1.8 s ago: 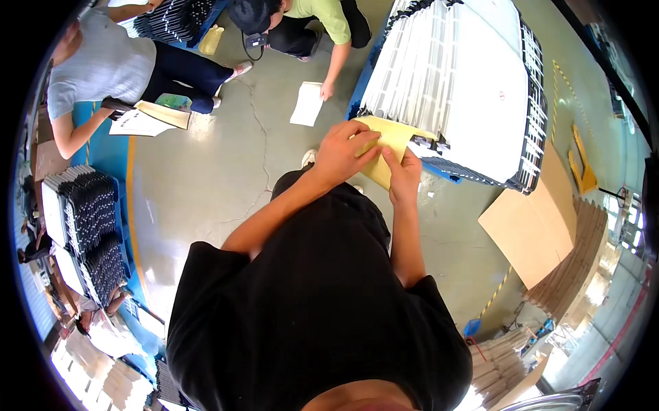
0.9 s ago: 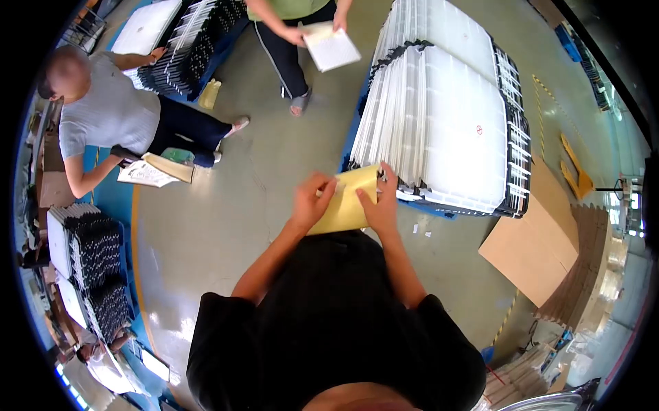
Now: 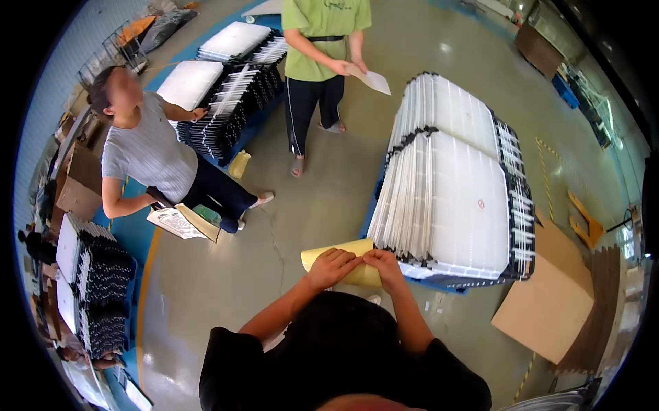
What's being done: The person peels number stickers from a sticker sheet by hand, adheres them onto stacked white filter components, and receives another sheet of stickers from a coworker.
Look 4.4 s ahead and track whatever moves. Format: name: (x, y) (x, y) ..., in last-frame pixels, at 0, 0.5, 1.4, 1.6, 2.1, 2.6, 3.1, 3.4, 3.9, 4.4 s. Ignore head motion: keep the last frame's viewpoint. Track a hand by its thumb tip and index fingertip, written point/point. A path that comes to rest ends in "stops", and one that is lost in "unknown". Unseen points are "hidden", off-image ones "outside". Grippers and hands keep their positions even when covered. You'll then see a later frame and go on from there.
yellow sticker backing sheet: (342, 263) (349, 241) (400, 206) (410, 201) (394, 184) (386, 192) (383, 192) (385, 191) (385, 196) (369, 201)
small number sticker: hidden hidden (402, 214) (404, 196) hidden hidden hidden hidden hidden hidden
left hand: (351, 267)/(362, 259) (352, 256)/(352, 252) (400, 214)/(397, 212) (402, 188)/(400, 187) (407, 130)/(406, 129) (415, 132)/(415, 131) (416, 132)/(415, 131) (417, 131)/(414, 130) (413, 129)/(411, 128) (378, 158)/(376, 160)
right hand: (365, 256)/(361, 259) (356, 253)/(358, 254) (407, 217)/(407, 213) (416, 207)/(418, 198) (405, 196)/(403, 187) (397, 198)/(396, 191) (393, 195)/(393, 190) (395, 195)/(395, 189) (395, 200)/(394, 193) (381, 203)/(379, 197)

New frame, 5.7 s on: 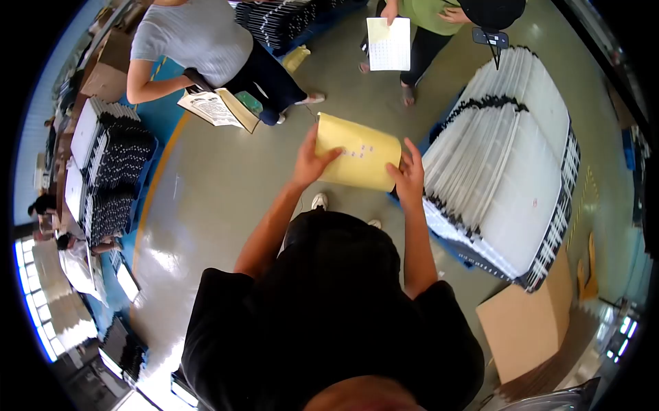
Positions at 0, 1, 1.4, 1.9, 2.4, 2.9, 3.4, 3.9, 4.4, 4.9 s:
yellow sticker backing sheet: (357, 153) (392, 189) (383, 187) (372, 183) hidden hidden hidden hidden hidden hidden
white and yellow number sticker sheet: (388, 44) (388, 44) (388, 44) (388, 44) (388, 44) (393, 150) (391, 156) (403, 153) (384, 145) (372, 144)
left hand: (342, 153)/(330, 125) (196, 369)/(512, 378) (212, 387)/(467, 408) (190, 331)/(413, 351) (287, 105)/(324, 113) (345, 147)/(351, 133) (348, 155)/(351, 142) (339, 149)/(343, 141) (301, 125)/(313, 124) (301, 116)/(311, 119)
right hand: (388, 167)/(405, 142) (411, 197)/(418, 184) (402, 193)/(409, 179) (393, 188)/(400, 174) (399, 167)/(397, 156) (403, 156)/(408, 146) (409, 169)/(412, 158) (419, 171)/(422, 161) (392, 154)/(394, 142) (369, 147)/(370, 135)

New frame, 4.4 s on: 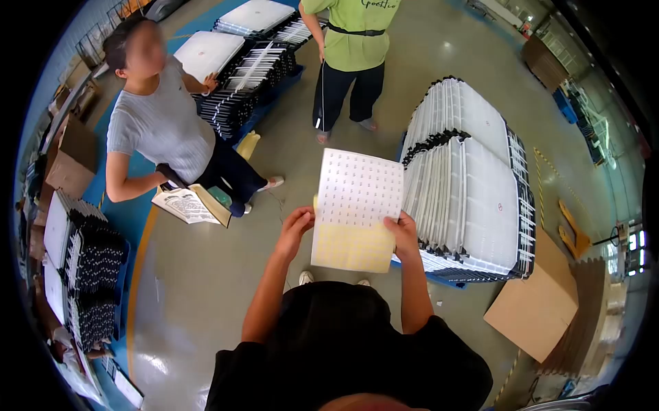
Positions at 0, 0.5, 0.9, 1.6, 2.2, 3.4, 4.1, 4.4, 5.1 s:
yellow sticker backing sheet: hidden hidden hidden hidden (375, 110) (426, 194) (455, 227) (480, 216) (479, 209)
white and yellow number sticker sheet: (357, 211) (315, 174) (415, 124) (436, 106) (390, 50) (479, 155) (512, 206) (560, 210) (574, 219)
left hand: (306, 214)/(314, 211) (299, 206)/(308, 207) (338, 185)/(333, 176) (360, 176)/(352, 162) (356, 142)/(354, 138) (394, 229)/(419, 209) (410, 261)/(416, 241) (464, 232)/(460, 223) (488, 225)/(484, 218)
right hand: (386, 219)/(384, 208) (366, 219)/(363, 208) (381, 189)/(379, 179) (386, 172)/(386, 161) (423, 125)/(429, 115) (430, 210)/(425, 193) (457, 244)/(460, 233) (492, 244)/(496, 235) (500, 230)/(500, 225)

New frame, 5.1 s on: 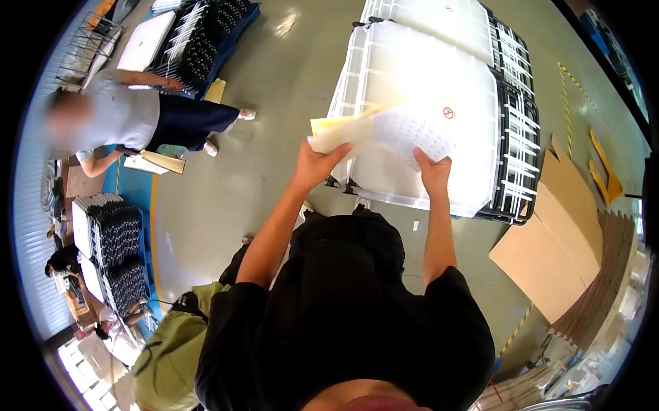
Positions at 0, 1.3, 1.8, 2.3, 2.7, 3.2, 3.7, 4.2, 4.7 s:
yellow sticker backing sheet: (345, 120) (368, 133) (373, 132) hidden hidden hidden hidden hidden hidden
white and yellow number sticker sheet: (381, 136) (381, 148) (371, 166) (288, 204) (324, 217) (399, 282) (451, 260) (521, 218) (542, 238)
left hand: (348, 146)/(344, 135) (341, 147)/(341, 135) (319, 167)/(323, 143) (251, 187)/(276, 177) (286, 196)/(306, 178) (380, 274)/(393, 259) (471, 282)/(483, 271) (571, 402)/(581, 394) (616, 312)/(617, 317)
right hand: (414, 151)/(420, 143) (413, 162)/(422, 147) (406, 190)/(425, 176) (319, 229)/(341, 204) (353, 259)/(378, 241) (411, 310)/(424, 297) (450, 295)/(457, 289) (525, 253)/(530, 247) (533, 268)/(536, 264)

